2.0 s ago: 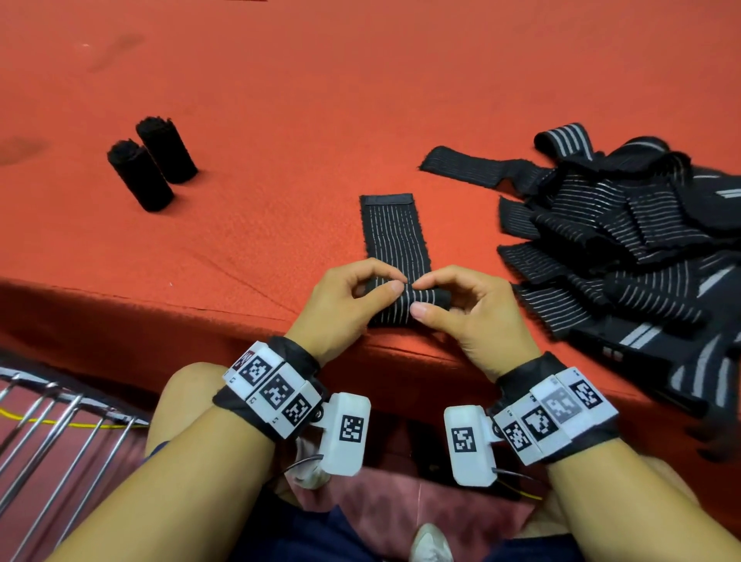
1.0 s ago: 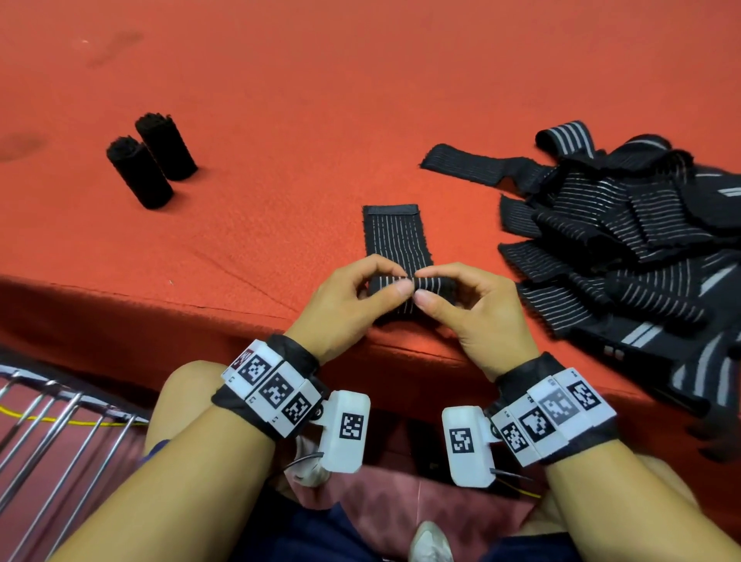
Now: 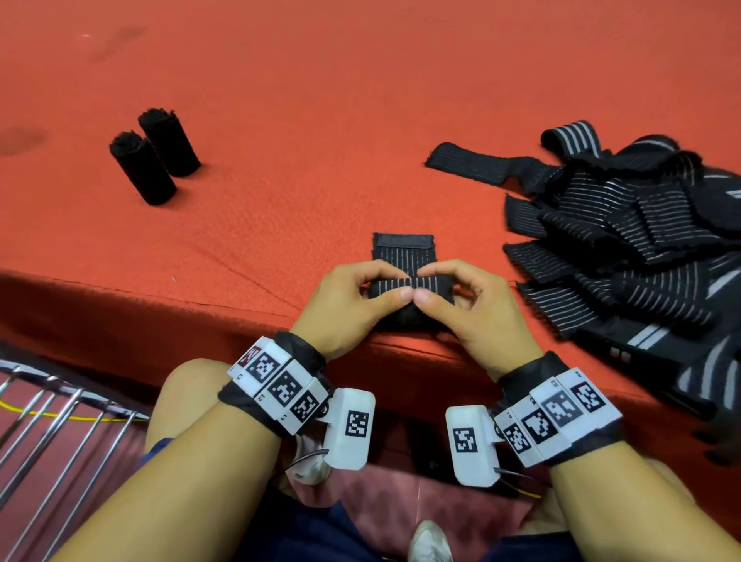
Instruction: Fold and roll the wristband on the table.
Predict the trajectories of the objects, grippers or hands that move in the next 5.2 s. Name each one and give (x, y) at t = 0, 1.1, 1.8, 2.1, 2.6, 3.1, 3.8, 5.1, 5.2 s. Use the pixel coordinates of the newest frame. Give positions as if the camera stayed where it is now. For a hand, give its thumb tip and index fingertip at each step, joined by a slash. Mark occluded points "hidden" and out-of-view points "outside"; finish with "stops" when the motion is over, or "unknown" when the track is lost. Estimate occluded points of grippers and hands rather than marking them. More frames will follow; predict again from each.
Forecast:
black pinstriped wristband: (409, 286) (409, 291) (408, 295) (410, 293) (408, 289) (414, 283) (415, 297) (397, 258) (383, 246)
left hand: (412, 289)/(410, 284) (419, 317)/(412, 276) (418, 309)/(410, 273) (407, 281)/(407, 275) (418, 305)/(409, 264) (416, 280)/(404, 271) (422, 292)/(412, 284) (398, 279)/(384, 259) (388, 271)/(372, 253)
right hand: (411, 293)/(416, 275) (427, 277)/(422, 272) (418, 277)/(418, 276) (413, 306)/(420, 264) (426, 274)/(426, 270) (414, 291)/(421, 267) (425, 286)/(425, 275) (405, 276)/(413, 259) (389, 271)/(403, 246)

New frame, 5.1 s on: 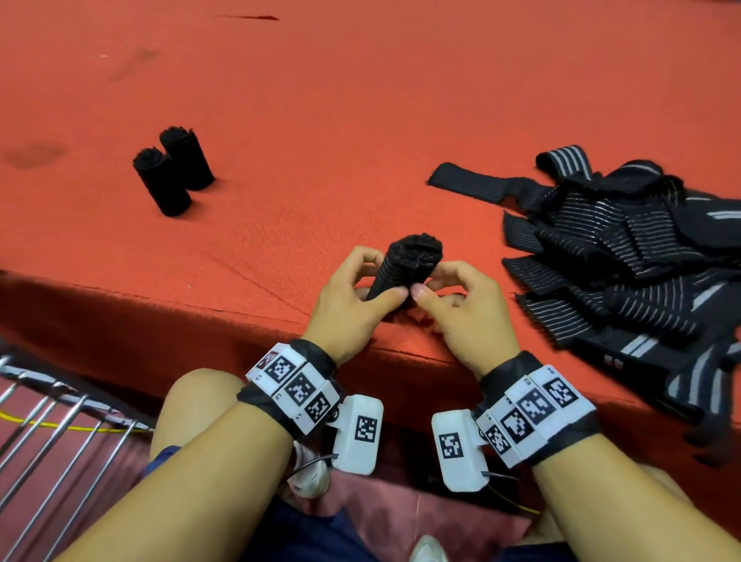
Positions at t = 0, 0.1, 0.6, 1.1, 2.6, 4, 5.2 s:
black pinstriped wristband: (405, 269) (396, 258) (252, 236) (145, 207) (125, 220) stops
left hand: (406, 289)/(392, 271) (397, 281)/(381, 264) (236, 268)/(213, 250) (120, 244)/(95, 190) (442, 286)/(450, 261) (489, 299)/(498, 304) (552, 265)/(539, 284)
right hand: (413, 286)/(420, 270) (398, 281)/(410, 258) (247, 266)/(215, 219) (152, 246)/(120, 189) (448, 290)/(450, 261) (576, 306)/(607, 278) (544, 297)/(564, 268)

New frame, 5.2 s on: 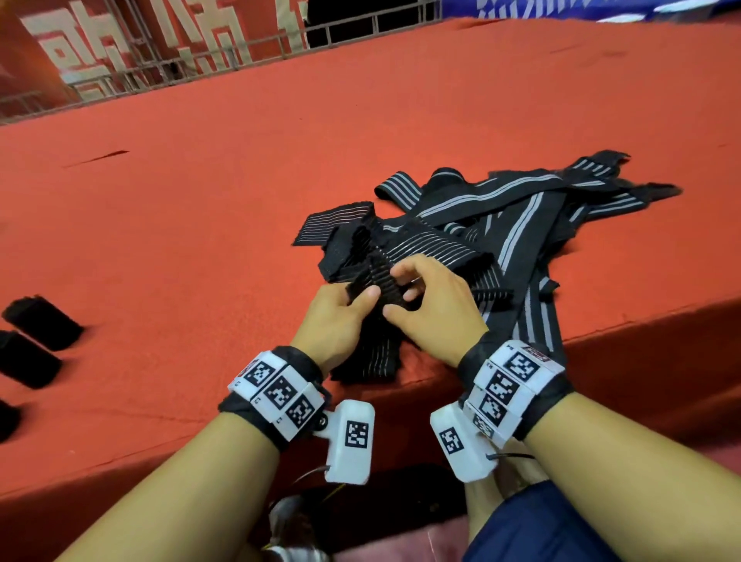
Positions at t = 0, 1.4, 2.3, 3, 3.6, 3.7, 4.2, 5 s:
black pinstriped wristband: (376, 304) (311, 299) (262, 297) (205, 278) (197, 280) (210, 277) (242, 261) (187, 318)
black pinstriped wristband: hidden hidden (315, 224) (309, 226) (291, 249) (296, 248) stops
bunch of black and gray striped wraps: (492, 235) (492, 235) (490, 223) (483, 206) (502, 210) (504, 209) (486, 228) (486, 228)
left hand: (377, 283)/(382, 299) (278, 283)/(297, 281) (243, 277)/(214, 272) (125, 260)/(123, 244) (150, 244)/(139, 234) (177, 243)/(171, 234) (215, 233)/(222, 220) (103, 263)/(118, 252)
right hand: (385, 309)/(388, 281) (386, 311)/(374, 297) (441, 246)/(438, 236) (490, 167)/(500, 158) (439, 148)/(469, 159) (422, 173)/(442, 180) (323, 239)/(314, 183) (269, 324)/(254, 309)

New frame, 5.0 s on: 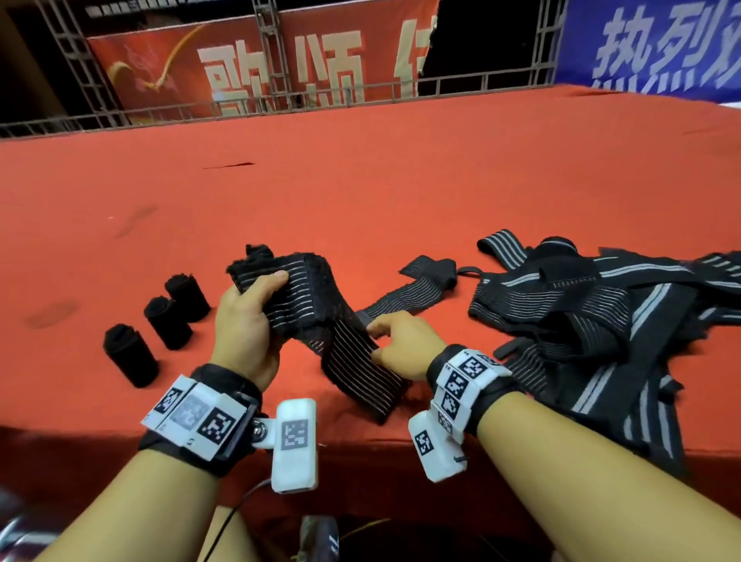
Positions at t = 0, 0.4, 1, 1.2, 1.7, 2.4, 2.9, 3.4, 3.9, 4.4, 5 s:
black pinstriped wristband: (330, 330) (315, 351) (361, 327) (388, 314) (378, 325) (341, 325) (348, 343) (394, 308) (385, 298) (399, 319) (391, 361)
black pinstriped wristband: (411, 292) (403, 294) (536, 236) (529, 276) hidden hidden hidden hidden hidden hidden hidden
black elastic wristband: hidden hidden hidden hidden (389, 295) (545, 265) (568, 287) hidden hidden hidden hidden
left hand: (285, 272)/(295, 265) (283, 311)/(286, 294) (351, 289)/(359, 274) (382, 286)/(395, 276) (373, 286)/(399, 298) (325, 271)/(338, 279) (340, 268)/(356, 259) (377, 381)/(360, 361) (371, 396)/(363, 349) (374, 447)/(375, 445) (358, 387)/(326, 407)
right hand: (378, 350)/(365, 332) (355, 343)/(363, 340) (560, 229)/(592, 235) (553, 252)/(564, 262) (374, 324)/(391, 290) (634, 255)/(659, 248) (367, 291)/(360, 269) (406, 203)/(403, 208) (416, 181)/(408, 189) (436, 183)/(432, 188) (399, 263)/(395, 269)

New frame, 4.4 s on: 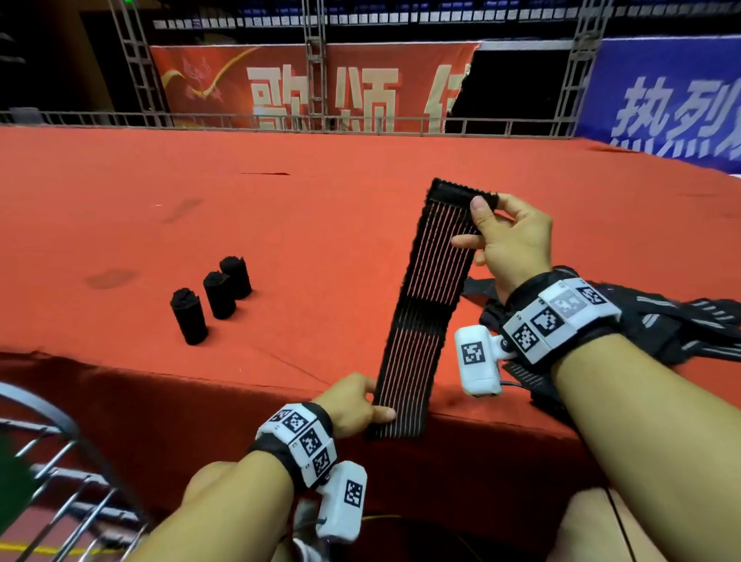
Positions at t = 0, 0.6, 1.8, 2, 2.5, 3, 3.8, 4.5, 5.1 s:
black pinstriped wristband: (426, 307) (410, 340) (418, 376) stops
black pinstriped wristband: hidden hidden (463, 281) (461, 282) (437, 279) (426, 281) (418, 281) (416, 306) (429, 291)
left hand: (394, 410)/(395, 408) (385, 361)/(356, 374) (406, 282)/(411, 281) (408, 281)/(412, 280) (410, 283)/(411, 276) (400, 274)/(401, 274) (381, 268)/(383, 269) (395, 261)/(419, 267) (406, 264)/(421, 269)
right hand: (474, 199)/(471, 201) (428, 265)/(425, 269) (455, 297)/(467, 298) (454, 297)/(471, 300) (444, 275)/(444, 273) (447, 318)/(457, 307) (457, 328)/(461, 300) (469, 283)/(453, 278) (449, 267)/(446, 269)

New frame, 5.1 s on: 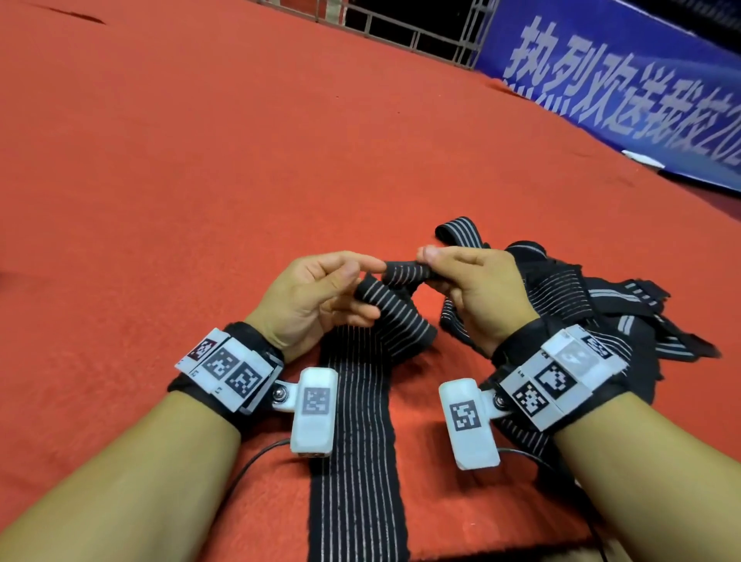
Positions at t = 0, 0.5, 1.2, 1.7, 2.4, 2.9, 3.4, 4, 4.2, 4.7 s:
black pinstriped wristband: (396, 307) (421, 290) (526, 299) hidden (393, 479) (352, 425) (347, 428) (374, 458) (383, 480) (404, 502)
left hand: (367, 265)/(386, 265) (394, 354)/(412, 292) (409, 286)/(402, 262) unknown
right hand: (423, 255)/(421, 260) (465, 225)/(458, 238) (605, 172)/(604, 177) unknown

